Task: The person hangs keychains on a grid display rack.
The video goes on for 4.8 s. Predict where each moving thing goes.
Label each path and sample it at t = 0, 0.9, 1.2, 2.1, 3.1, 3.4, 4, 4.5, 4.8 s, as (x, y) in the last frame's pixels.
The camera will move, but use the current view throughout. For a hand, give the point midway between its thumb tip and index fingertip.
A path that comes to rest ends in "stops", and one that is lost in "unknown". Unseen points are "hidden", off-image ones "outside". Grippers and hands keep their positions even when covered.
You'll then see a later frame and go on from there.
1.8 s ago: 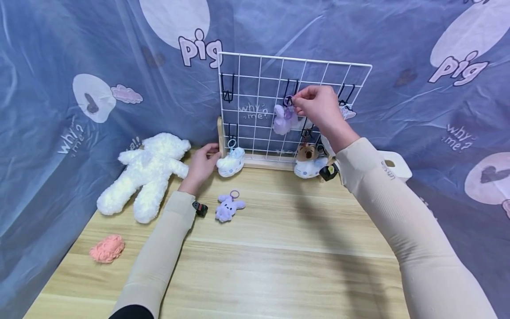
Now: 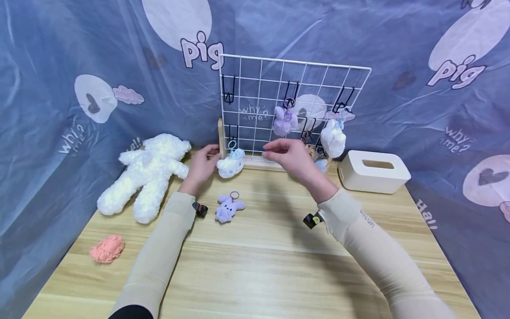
purple plush bunny keychain: (228, 210) (228, 210) (228, 210) (228, 210) (231, 203) (232, 197) (231, 178) (227, 165) (227, 155)
right hand: (268, 152) (240, 190) (237, 194) (241, 197) (240, 185) (239, 179) (235, 161) (230, 145) (228, 134)

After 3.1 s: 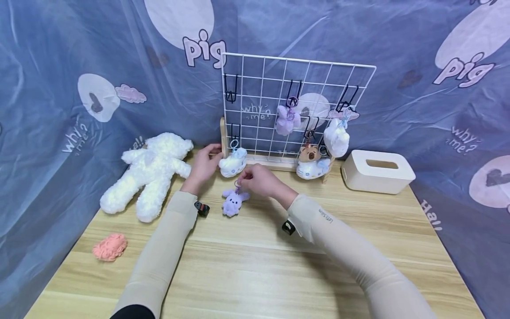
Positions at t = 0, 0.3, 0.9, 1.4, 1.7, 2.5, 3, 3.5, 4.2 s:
purple plush bunny keychain: (233, 203) (234, 196) (233, 177) (229, 164) (229, 154) (227, 134) (229, 127) (230, 123) (231, 120)
right hand: (243, 185) (242, 179) (237, 161) (232, 144) (230, 133) (231, 102) (234, 97) (235, 96) (238, 91)

